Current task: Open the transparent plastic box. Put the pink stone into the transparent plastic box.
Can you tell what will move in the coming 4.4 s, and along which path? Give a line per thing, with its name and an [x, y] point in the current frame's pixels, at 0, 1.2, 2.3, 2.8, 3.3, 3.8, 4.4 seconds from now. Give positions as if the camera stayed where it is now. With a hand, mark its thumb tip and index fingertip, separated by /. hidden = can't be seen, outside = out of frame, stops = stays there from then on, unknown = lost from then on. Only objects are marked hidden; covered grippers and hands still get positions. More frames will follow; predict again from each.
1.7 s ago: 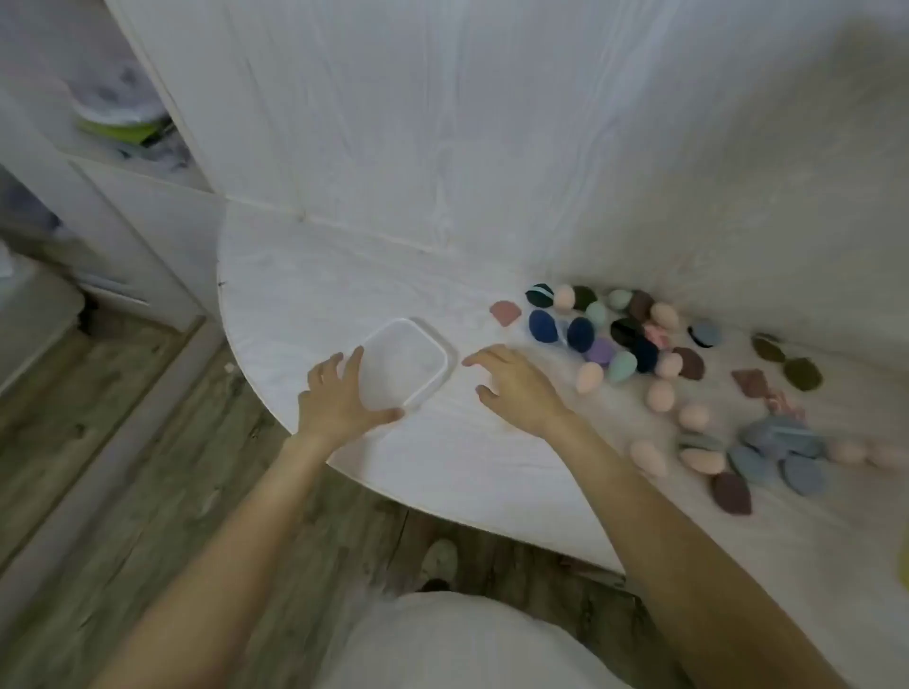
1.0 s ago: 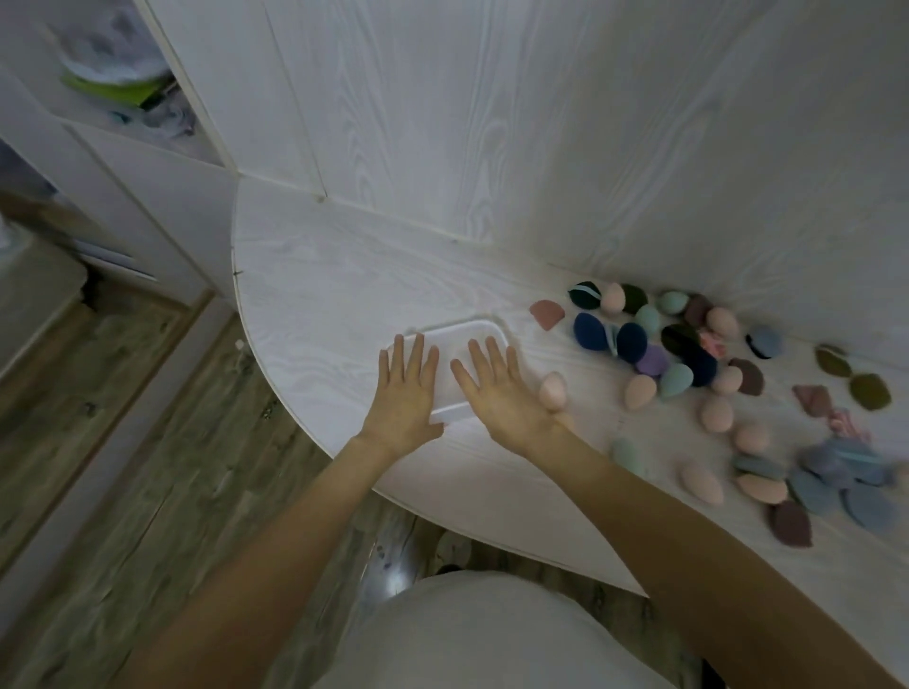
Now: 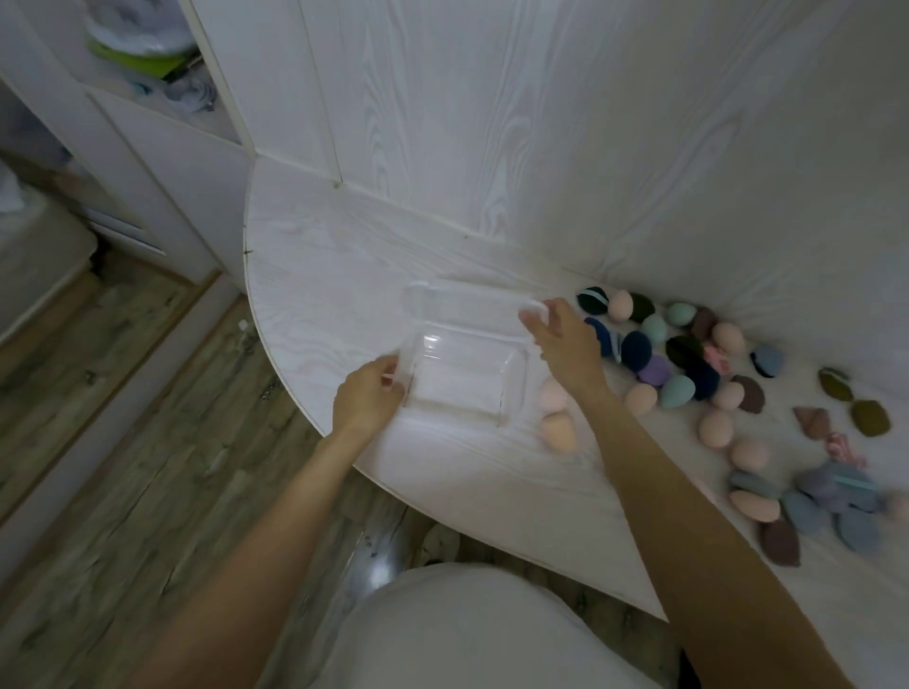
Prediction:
small clear plastic box with hinged lid: [462, 372] [514, 349] stops
pink egg-shaped stone: [552, 395] [552, 395] [466, 390] [469, 399] [473, 411] [471, 403] hidden
pink egg-shaped stone: [641, 399] [641, 399] [641, 399] [641, 399] [636, 399] [491, 378] [489, 398]
left hand: [405, 378]/[395, 350] [496, 372]/[508, 353] [474, 412]/[448, 365] [474, 411]/[463, 400] [478, 421]/[475, 402] [467, 420]/[465, 378] [478, 423]/[482, 394]
right hand: [523, 308]/[531, 312] [574, 403]/[577, 383] [469, 397]/[455, 383] [487, 375]/[477, 372] [647, 409]/[637, 394] [501, 383]/[500, 366] [571, 402]/[578, 390]

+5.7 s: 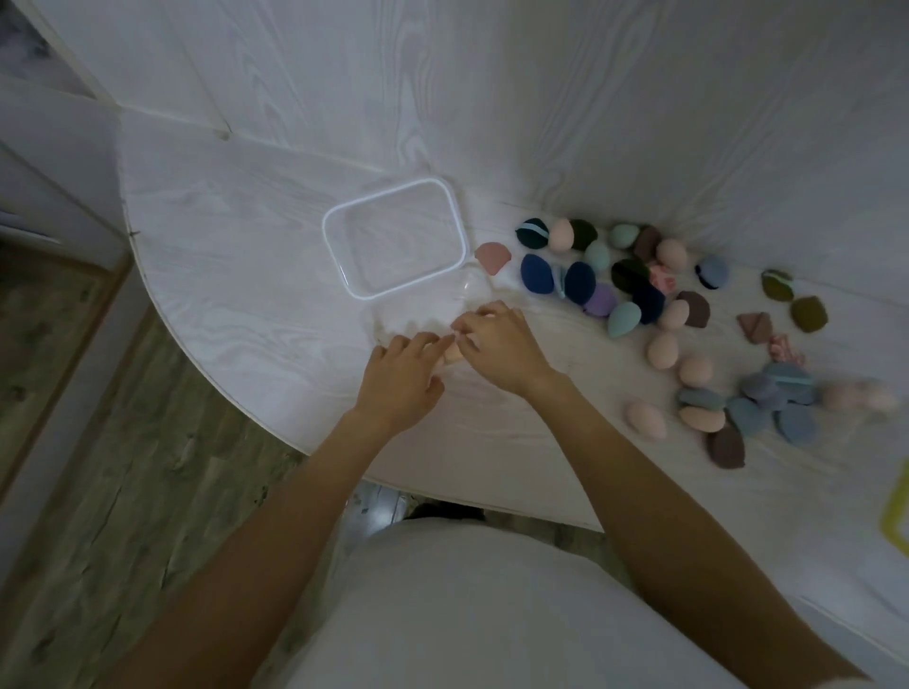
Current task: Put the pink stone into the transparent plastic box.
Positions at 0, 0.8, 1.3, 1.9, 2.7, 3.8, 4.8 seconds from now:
peach egg-shaped stone: [453, 349] [491, 356] [486, 366] stops
pink egg-shaped stone: [646, 419] [596, 355] [511, 345] [517, 354] [584, 355] stops
pink egg-shaped stone: [663, 349] [663, 349] [663, 349] [663, 349] [663, 349] [505, 327] hidden
pink egg-shaped stone: [702, 418] [702, 418] [702, 418] [702, 418] [702, 417] [595, 348] [457, 336]
left hand: [436, 378]/[445, 334] [467, 383]/[482, 346] [488, 379]/[482, 360] [493, 378]/[479, 345] [632, 380]/[645, 358] [514, 336]/[499, 319] [466, 381]/[433, 352]
right hand: [463, 331]/[458, 326] [579, 365]/[596, 342] [513, 332]/[514, 335] [516, 331]/[508, 331] [710, 424]/[701, 407] [601, 361]/[598, 336] [466, 337]/[459, 323]

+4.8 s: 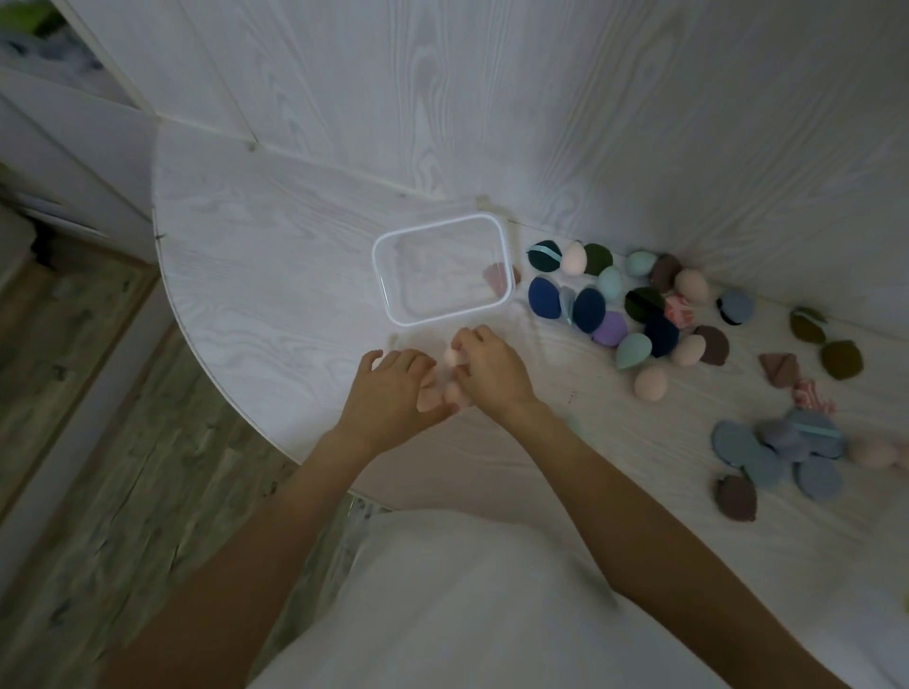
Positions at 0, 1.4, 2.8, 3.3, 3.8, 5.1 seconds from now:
small clear plastic box with hinged lid: [447, 358] [469, 358] [504, 379] [516, 374] [502, 370] [502, 370]
pink egg-shaped stone: [650, 384] [528, 346] [528, 375] [550, 370] [545, 374] [520, 353]
pink egg-shaped stone: [689, 349] [689, 349] [683, 354] [693, 358] [553, 359] [540, 355]
pink egg-shaped stone: [574, 259] [574, 259] [574, 259] [574, 259] [574, 259] [596, 278]
left hand: [455, 405]/[428, 372] [470, 416]/[454, 356] [500, 437]/[518, 373] [560, 407]/[538, 363] [545, 429]/[535, 367] [521, 411]/[514, 349]
right hand: [462, 359]/[457, 345] [519, 357]/[522, 331] [680, 363]/[679, 342] [695, 365]/[714, 355] [580, 365]/[580, 375] [593, 284]/[606, 266]

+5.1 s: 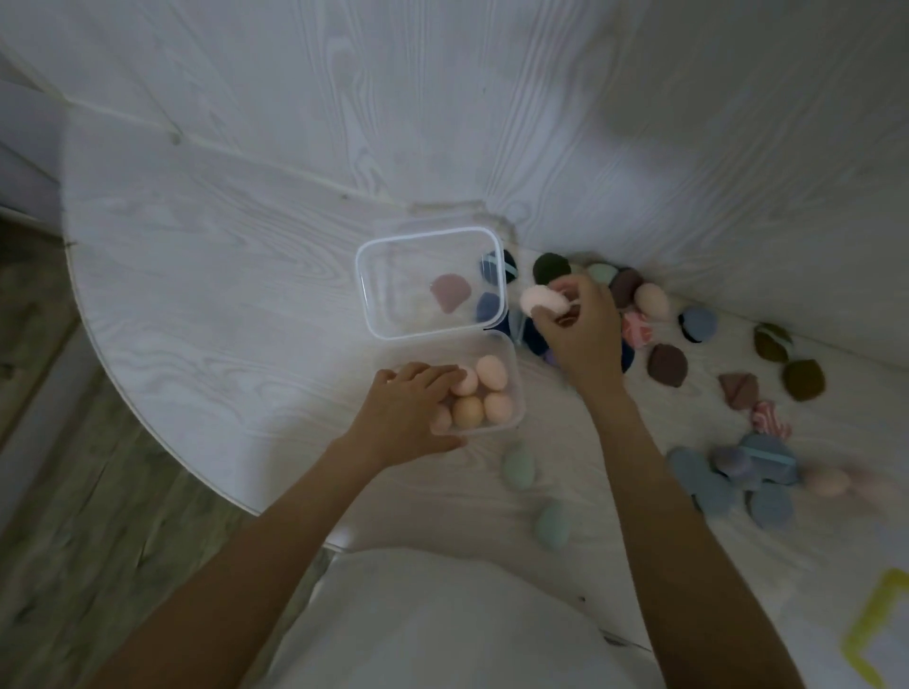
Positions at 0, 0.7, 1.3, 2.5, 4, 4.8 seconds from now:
pink egg-shaped stone: [544, 301] [477, 358] [483, 365] hidden [489, 359] [489, 359]
pink egg-shaped stone: [652, 300] [652, 300] [652, 300] [474, 348] [459, 360] [459, 360]
pink egg-shaped stone: [872, 487] [872, 487] [872, 487] [872, 487] [872, 487] [857, 476]
left hand: [461, 443]/[458, 375] [459, 445]/[458, 379] [460, 451]/[464, 379] [463, 440]/[460, 382] [619, 471]/[631, 450] [835, 474]/[840, 442]
right hand: [540, 309]/[554, 289] [499, 373]/[497, 383] [498, 388]/[495, 396] [474, 362]/[476, 336] [644, 483]/[639, 463] [886, 490]/[876, 462]

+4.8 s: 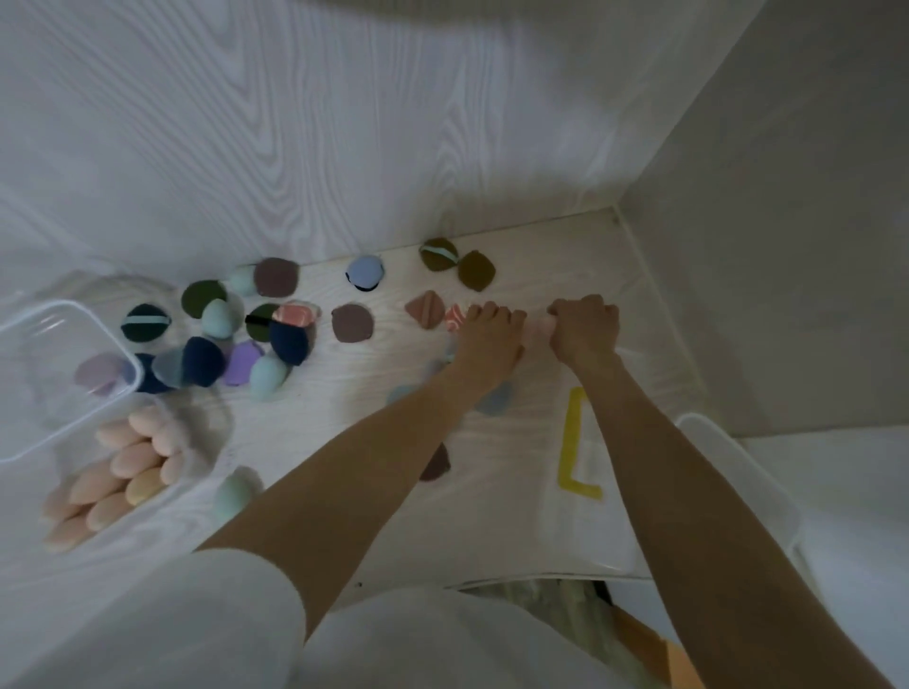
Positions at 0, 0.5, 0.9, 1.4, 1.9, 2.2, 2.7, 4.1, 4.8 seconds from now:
small clear plastic box with hinged lid: [111, 469] [111, 469] [111, 469] [111, 469] [111, 469] [111, 469] [111, 469] [111, 469] [63, 512]
pink egg-shaped stone: [527, 331] [218, 418] outside [17, 491] [10, 509] [5, 520] [6, 520] outside outside
pink egg-shaped stone: [548, 325] [356, 387] [151, 467] [116, 475] [80, 460] [39, 474] [14, 494] [57, 508] outside
left hand: [518, 336]/[514, 307] [249, 418]/[217, 395] [7, 494]/outside [23, 509]/[41, 477] [50, 526]/[71, 492] [12, 538]/[14, 510] [20, 543]/outside [4, 552]/outside outside
right hand: [565, 325]/[556, 306] [345, 394]/[360, 365] [143, 485]/[146, 449] [111, 491]/[118, 454] [92, 478]/[80, 440] [48, 488]/[37, 453] [21, 500]/[23, 472] [46, 502]/[75, 504] [64, 375]/[51, 409]

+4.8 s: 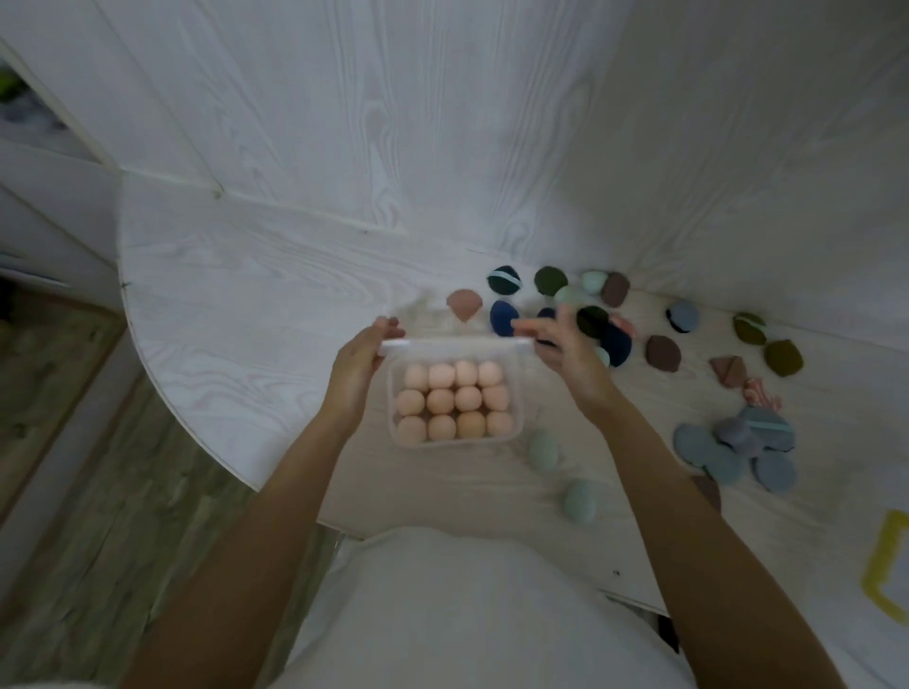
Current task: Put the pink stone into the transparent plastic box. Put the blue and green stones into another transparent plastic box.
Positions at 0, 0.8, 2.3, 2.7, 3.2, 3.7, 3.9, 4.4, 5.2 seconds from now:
small clear plastic box with hinged lid: [454, 395] [420, 368] [405, 347] stops
larger clear plastic box with white-rimmed lid: hidden hidden outside outside [569, 487] [453, 459] [469, 443] [498, 418] [464, 474]
left hand: [381, 317]/[399, 324] [392, 367]/[360, 326] outside outside/[870, 561] [506, 501]/[506, 504] [398, 495]/[392, 493] [401, 484]/[404, 462] [430, 461]/[427, 441] [394, 511]/[398, 490]
right hand: [559, 306]/[512, 322] [435, 413]/[454, 348] outside [903, 625]/outside [545, 550]/[556, 468] [468, 515]/[432, 466] [489, 492]/[458, 459] [527, 468]/[507, 438] [496, 373]/[512, 341]

